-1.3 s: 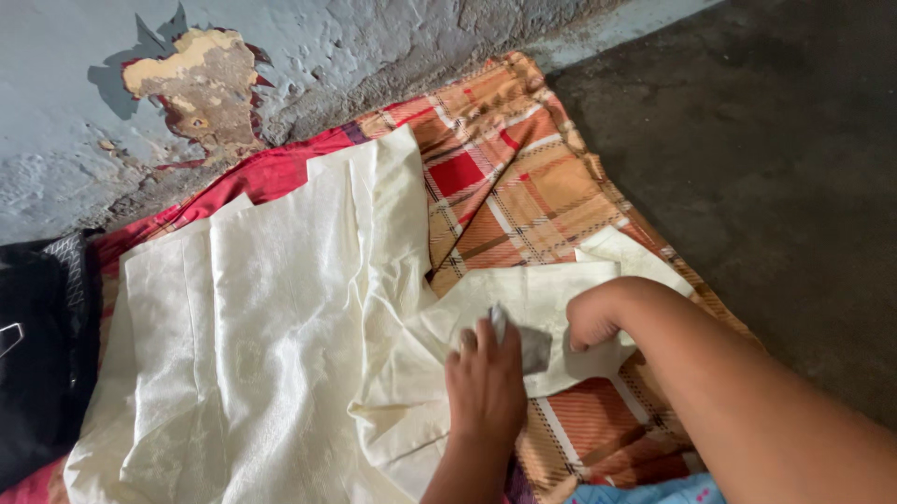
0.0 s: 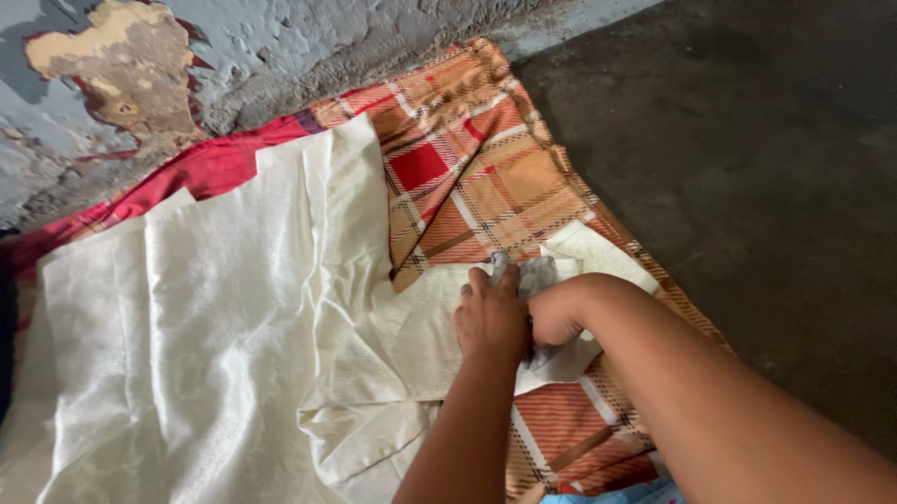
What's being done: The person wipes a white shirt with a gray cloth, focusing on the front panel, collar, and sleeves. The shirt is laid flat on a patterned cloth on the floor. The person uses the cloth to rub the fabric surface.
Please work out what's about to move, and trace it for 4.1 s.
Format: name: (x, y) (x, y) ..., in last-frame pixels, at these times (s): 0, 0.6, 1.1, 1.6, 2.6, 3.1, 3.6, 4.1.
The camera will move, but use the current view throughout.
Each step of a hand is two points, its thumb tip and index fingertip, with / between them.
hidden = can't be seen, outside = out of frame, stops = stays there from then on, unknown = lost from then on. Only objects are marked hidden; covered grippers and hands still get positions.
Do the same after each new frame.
gray cloth: (527, 280) (521, 294) (448, 300) (378, 349) (504, 228) (476, 286) (577, 242) (605, 247)
left hand: (514, 296)/(507, 263) (505, 295)/(506, 266) (439, 303)/(436, 275) (373, 388)/(360, 327) (343, 337)/(330, 322) (432, 351)/(415, 303) stops
right hand: (544, 347)/(552, 340) (539, 349)/(550, 338) (539, 345)/(547, 335) (541, 349)/(550, 343) (497, 231)/(504, 244) (465, 355)/(447, 307) (575, 270)/(560, 239) (605, 279)/(605, 239)

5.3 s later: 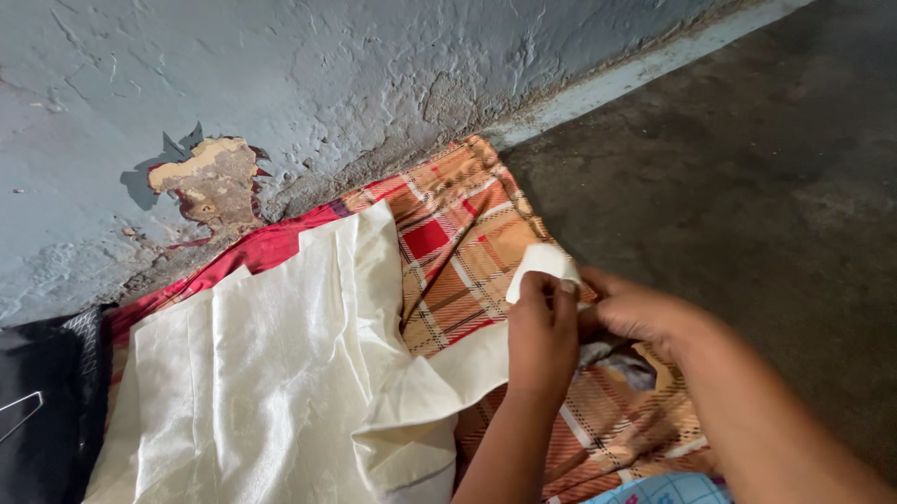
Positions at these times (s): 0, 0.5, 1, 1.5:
gray cloth: (625, 364) (635, 302) (655, 300) (609, 377)
left hand: (568, 289)/(559, 295) (494, 376)/(424, 319) (477, 419)/(453, 379) (521, 447)/(511, 383)
right hand: (565, 324)/(557, 277) (635, 273)/(627, 260) (662, 271)/(656, 258) (576, 323)/(581, 346)

